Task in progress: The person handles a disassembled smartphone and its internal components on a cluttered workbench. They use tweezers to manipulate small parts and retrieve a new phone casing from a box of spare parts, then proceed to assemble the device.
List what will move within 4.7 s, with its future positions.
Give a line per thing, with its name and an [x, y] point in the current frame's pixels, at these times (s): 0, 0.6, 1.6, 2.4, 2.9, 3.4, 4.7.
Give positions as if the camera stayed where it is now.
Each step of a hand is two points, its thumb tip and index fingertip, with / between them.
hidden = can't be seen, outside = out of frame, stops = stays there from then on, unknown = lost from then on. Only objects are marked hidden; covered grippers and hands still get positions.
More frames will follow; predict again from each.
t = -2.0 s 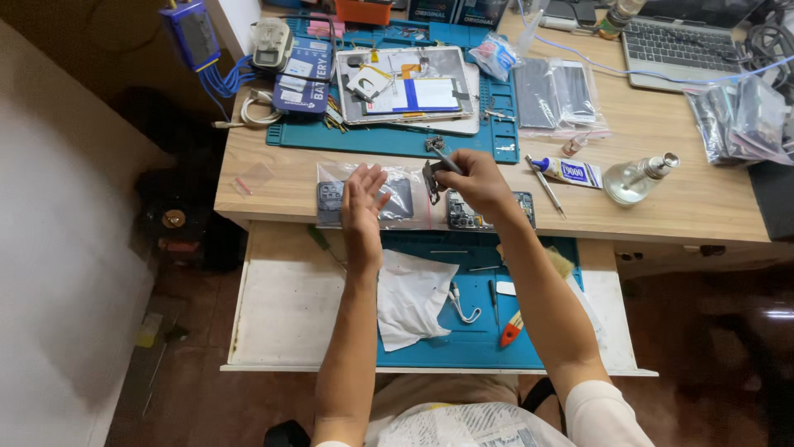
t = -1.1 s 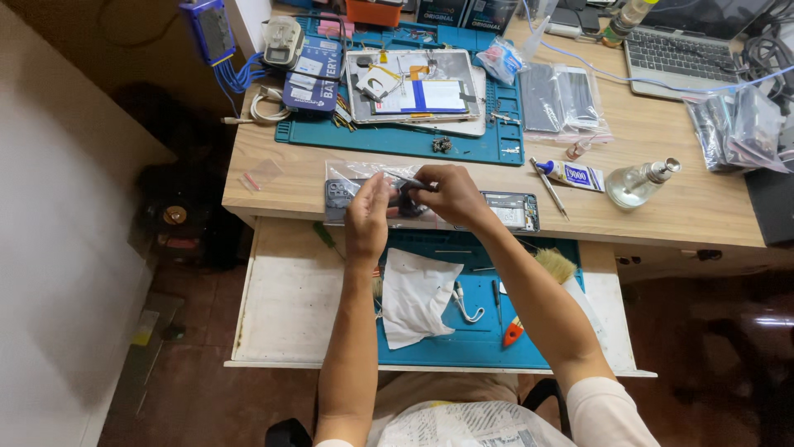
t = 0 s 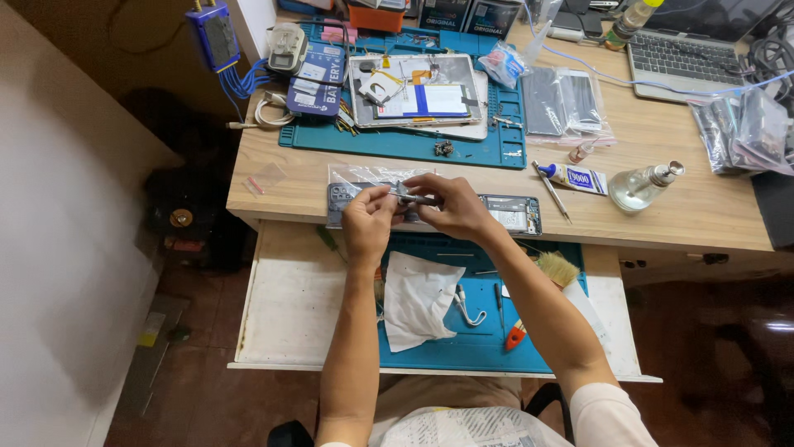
black phone motherboard cover: [407, 202] [408, 198] [434, 168] [388, 179] [380, 176] [381, 178] [433, 194]
precision screwdriver with red cap: [419, 199] [436, 176] [466, 147] [448, 174] [428, 218] [420, 210] [500, 208]
left hand: [395, 196]/[393, 186] [389, 201]/[383, 187] [373, 186]/[373, 179] [371, 189]/[373, 187] [364, 186]/[366, 184] [367, 187]/[367, 184] [415, 199]/[415, 197]
right hand: [415, 203]/[401, 182] [426, 182]/[425, 176] [454, 160]/[455, 157] [431, 178]/[432, 182] [424, 218]/[421, 217] [415, 213]/[412, 210] [484, 205]/[483, 191]

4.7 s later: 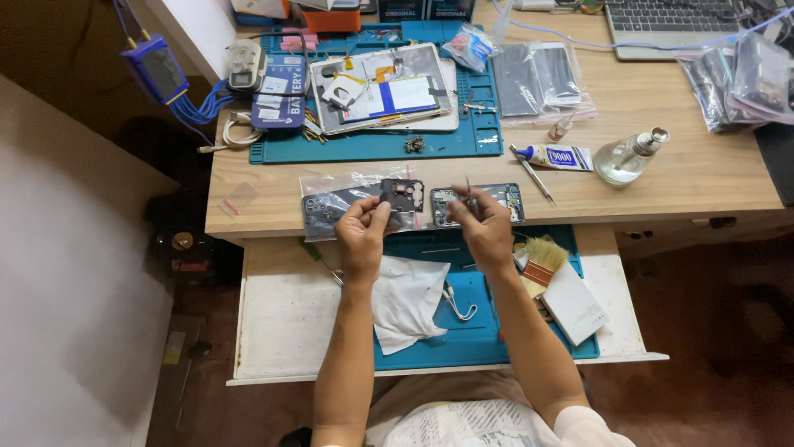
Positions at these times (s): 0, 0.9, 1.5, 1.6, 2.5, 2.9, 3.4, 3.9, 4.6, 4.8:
black phone motherboard cover: [402, 195] [402, 196] [400, 196] [401, 196] [395, 193] [392, 192] [413, 202] [457, 226] [456, 234] [455, 235]
precision screwdriver with red cap: [471, 201] [528, 194] hidden hidden [483, 163] [476, 164] [467, 164] stops
left hand: [383, 203]/[384, 201] [385, 206]/[384, 204] [383, 206]/[383, 203] [383, 207]/[382, 204] [377, 203]/[378, 202] [373, 202]/[374, 201] [398, 208]/[399, 206] [445, 230]/[445, 223] [460, 238]/[463, 228] [463, 242]/[463, 228]
right hand: [453, 202]/[452, 186] [529, 195]/[512, 186] [520, 195]/[504, 187] [518, 195]/[503, 188] [482, 168]/[471, 157] [450, 175]/[439, 175] [469, 205]/[463, 214] [478, 230]/[475, 212] [465, 233]/[466, 222] [465, 234]/[463, 226]

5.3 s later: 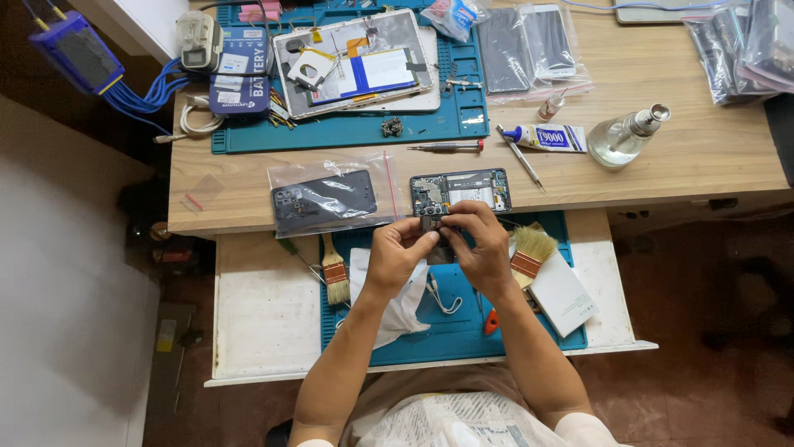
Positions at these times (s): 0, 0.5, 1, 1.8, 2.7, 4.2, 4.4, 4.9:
black phone motherboard cover: [433, 227] [433, 227] [433, 228] [433, 229] [433, 231] [414, 222] [419, 228] [423, 227]
silver precision knife: [522, 159] [522, 159] [522, 159] [522, 159] [522, 159] [521, 158] [534, 174] [497, 224]
left hand: [443, 233]/[443, 219] [442, 235]/[442, 221] [443, 236]/[445, 222] [442, 236]/[444, 222] [430, 226]/[438, 222] [417, 226]/[411, 201] [423, 232]/[417, 205] [427, 231]/[422, 207]
right hand: [444, 225]/[443, 219] [444, 226]/[444, 220] [447, 224]/[446, 219] [443, 226]/[445, 220] [447, 225]/[445, 221] [540, 180]/[538, 163] [555, 197]/[552, 184] [459, 219]/[460, 215]

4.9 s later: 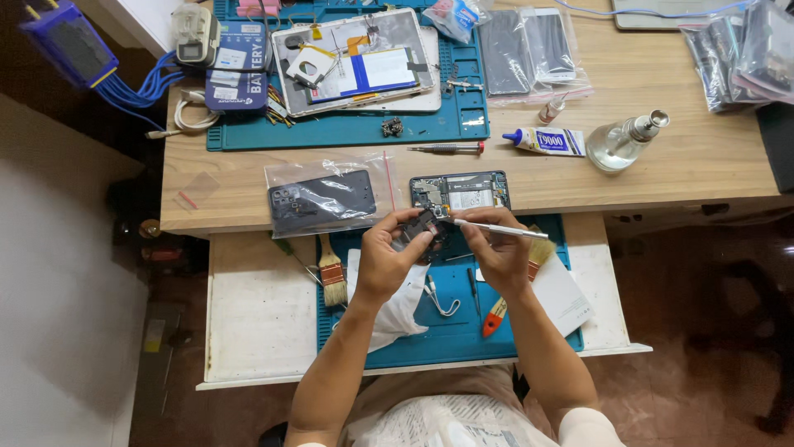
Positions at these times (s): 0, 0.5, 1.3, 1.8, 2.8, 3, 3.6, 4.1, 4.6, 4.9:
silver precision knife: [499, 228] [496, 239] [497, 230] [496, 222] [478, 242] [476, 239] [477, 239] [474, 243] [472, 245] [500, 237]
left hand: [427, 235]/[422, 211] [434, 239]/[429, 215] [435, 241]/[430, 217] [440, 251]/[440, 223] [432, 238]/[434, 213] [436, 236]/[438, 210] [440, 236]/[441, 212] [438, 239]/[439, 214] [439, 237]/[439, 214] [416, 228]/[408, 198]
right hand: [460, 224]/[462, 219] [461, 234]/[465, 230] [462, 229]/[463, 227] [470, 229]/[469, 226] [443, 241]/[458, 225] [442, 233]/[454, 222] [450, 230]/[459, 224] [447, 232]/[455, 223] [442, 232]/[453, 220] [466, 228]/[481, 216]

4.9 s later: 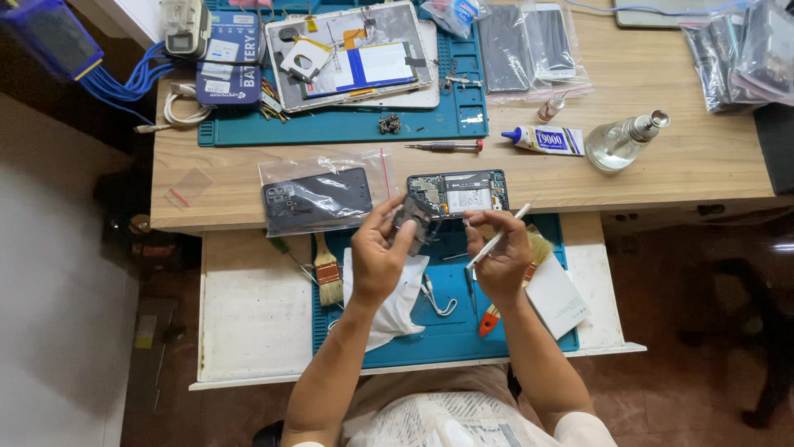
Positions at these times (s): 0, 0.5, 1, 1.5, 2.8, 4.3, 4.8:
black phone motherboard cover: [414, 219] [320, 192] stops
silver precision knife: [499, 236] [502, 236] [500, 237] [484, 244] stops
tiny metallic phone component: [468, 221] [468, 227] [465, 236] [447, 250] [449, 244] stops
left hand: [413, 226]/[406, 195] [313, 199]/[298, 174] [386, 219]/[376, 194] [453, 260]/[455, 235] [450, 253]/[450, 235] stops
right hand: [465, 225]/[479, 214] [478, 231]/[477, 212] [475, 237]/[467, 218] [456, 245]/[458, 227] [458, 247]/[464, 223] [455, 249]/[461, 224] [453, 252]/[465, 227]

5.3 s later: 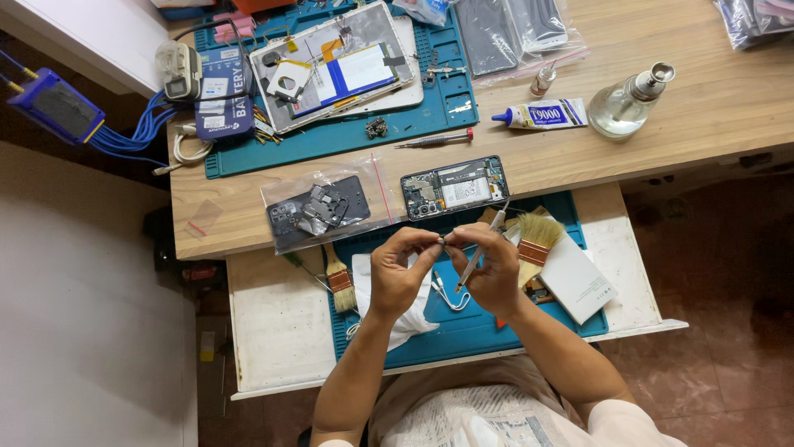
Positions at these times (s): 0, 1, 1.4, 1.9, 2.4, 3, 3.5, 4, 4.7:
silver precision knife: [479, 251] [475, 251] [471, 251] [549, 273] [527, 296] [478, 288] stops
tiny metallic phone component: [442, 240] [445, 241] [437, 235] [416, 230] [425, 236] [438, 244] [445, 248] [462, 239] [514, 208]
left hand: [440, 248]/[440, 236] [443, 246]/[443, 237] [434, 240]/[437, 227] [416, 234]/[416, 220] [426, 243]/[426, 228] [439, 246]/[439, 233] [450, 253]/[446, 220] [448, 248]/[443, 216] [436, 208]/[451, 149]
right hand: [446, 247]/[455, 228] [449, 241]/[449, 230] [446, 239]/[440, 232] [537, 283]/[523, 227] [479, 316]/[502, 320] [455, 277]/[464, 248] [450, 255]/[442, 247] [469, 243]/[462, 235] [513, 211]/[517, 203]

